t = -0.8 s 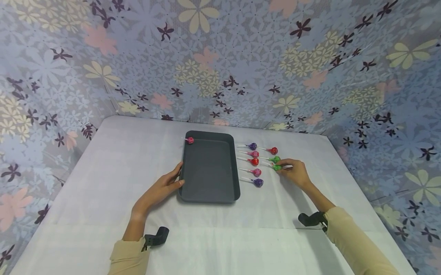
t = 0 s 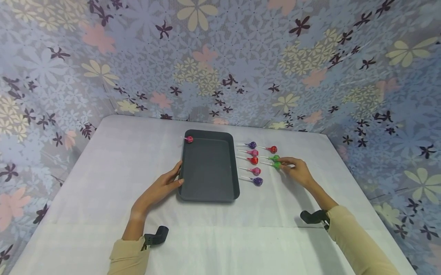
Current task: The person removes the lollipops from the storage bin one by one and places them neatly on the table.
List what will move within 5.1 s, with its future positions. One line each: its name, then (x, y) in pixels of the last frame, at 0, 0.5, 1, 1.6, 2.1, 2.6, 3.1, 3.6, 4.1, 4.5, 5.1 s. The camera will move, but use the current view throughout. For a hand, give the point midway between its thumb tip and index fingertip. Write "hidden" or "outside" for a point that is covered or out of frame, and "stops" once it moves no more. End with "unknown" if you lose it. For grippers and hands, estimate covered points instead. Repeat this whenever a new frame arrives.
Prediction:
pink lollipop: (189, 139) (189, 139) (189, 139) (189, 139) (189, 139) (189, 139) (189, 139) (189, 139) (189, 139) (189, 140) (198, 139)
right hand: (284, 162) (284, 164) (282, 167) (282, 158) (257, 145) (226, 139) (206, 136) (197, 137) (194, 139) (194, 139) (203, 140)

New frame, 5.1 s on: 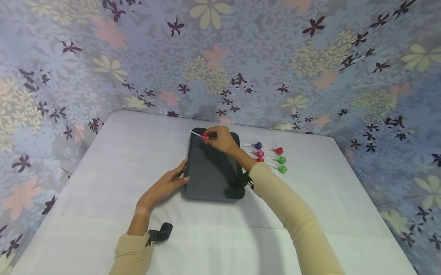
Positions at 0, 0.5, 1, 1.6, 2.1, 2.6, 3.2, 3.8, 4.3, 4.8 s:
pink lollipop: (205, 137) (224, 143) (238, 149) (261, 158) (277, 167) (285, 176) stops
right hand: (210, 139) (228, 144) (243, 149) (266, 158) (281, 167) (291, 175) stops

